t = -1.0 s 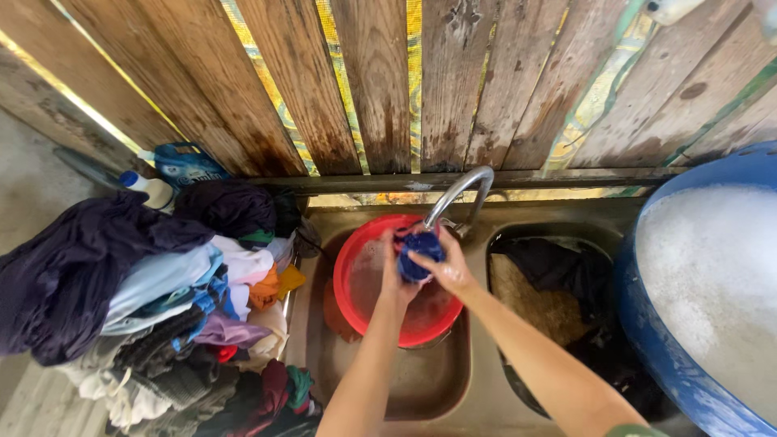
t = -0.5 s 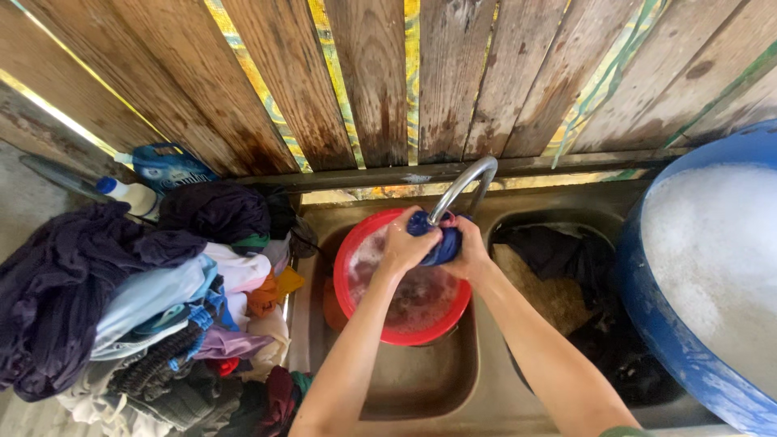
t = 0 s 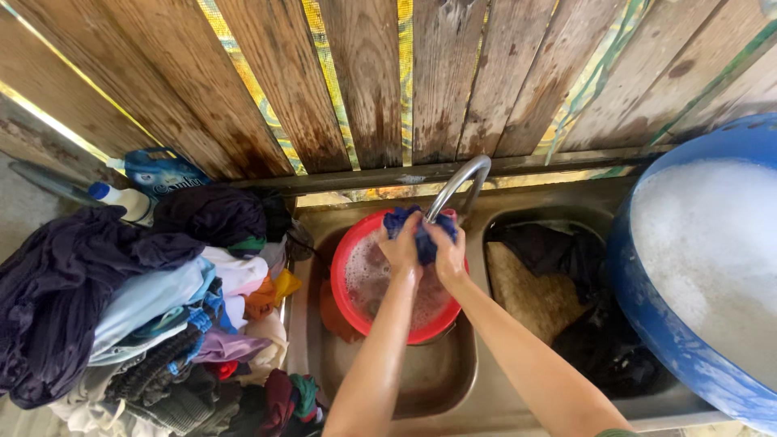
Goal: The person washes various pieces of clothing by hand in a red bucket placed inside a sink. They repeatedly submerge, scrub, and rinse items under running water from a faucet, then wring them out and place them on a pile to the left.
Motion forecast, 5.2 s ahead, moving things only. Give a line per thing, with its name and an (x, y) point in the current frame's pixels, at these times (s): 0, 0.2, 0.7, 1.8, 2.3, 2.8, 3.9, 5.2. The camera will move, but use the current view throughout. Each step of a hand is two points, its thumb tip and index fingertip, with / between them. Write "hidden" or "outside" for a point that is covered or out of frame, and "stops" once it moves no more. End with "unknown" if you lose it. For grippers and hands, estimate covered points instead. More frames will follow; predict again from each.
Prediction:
blue garment: (422, 235) (428, 235) (418, 281) (322, 360) (327, 385) outside stops
small black garment: hidden hidden hidden hidden hidden hidden (406, 296) (403, 245)
left hand: (416, 214)/(406, 213) (433, 226)/(416, 221) (425, 264)/(390, 252) (308, 359)/(290, 357) (308, 369)/(287, 365) (346, 357)/(339, 337) (404, 285)/(397, 272) (382, 237)/(382, 234)
right hand: (433, 226)/(434, 220) (447, 223)/(437, 225) (427, 237)/(415, 245) (328, 314)/(343, 319) (384, 316)/(380, 324) (377, 306)/(374, 312) (412, 257)/(409, 246) (395, 241)/(396, 230)

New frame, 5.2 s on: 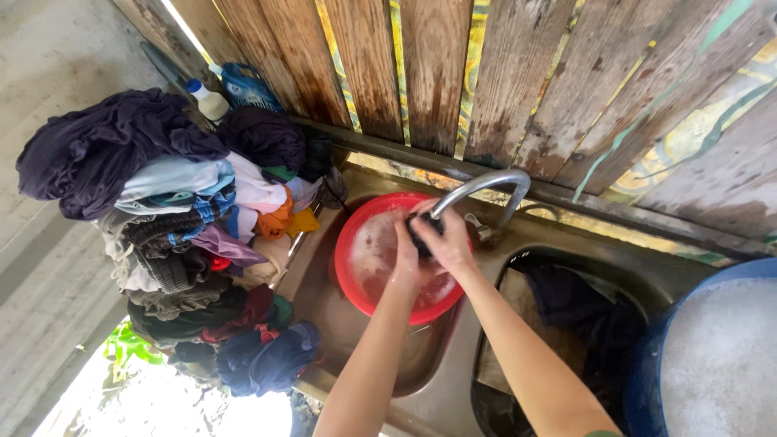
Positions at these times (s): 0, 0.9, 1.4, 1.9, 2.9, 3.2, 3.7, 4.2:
small black garment: (424, 233) (399, 237) (402, 275) (251, 283) (227, 330) stops
left hand: (411, 220)/(414, 218) (409, 218)/(404, 222) (425, 268)/(418, 260) (285, 285)/(230, 256) (436, 266)/(436, 233) (445, 257)/(442, 238) (431, 242)/(436, 245) (470, 321)/(479, 283)
right hand: (415, 224)/(420, 215) (419, 219)/(415, 224) (425, 240)/(411, 243) (301, 235)/(301, 227) (449, 239)/(444, 226) (463, 227)/(455, 204) (466, 226)/(456, 209) (495, 335)/(512, 304)

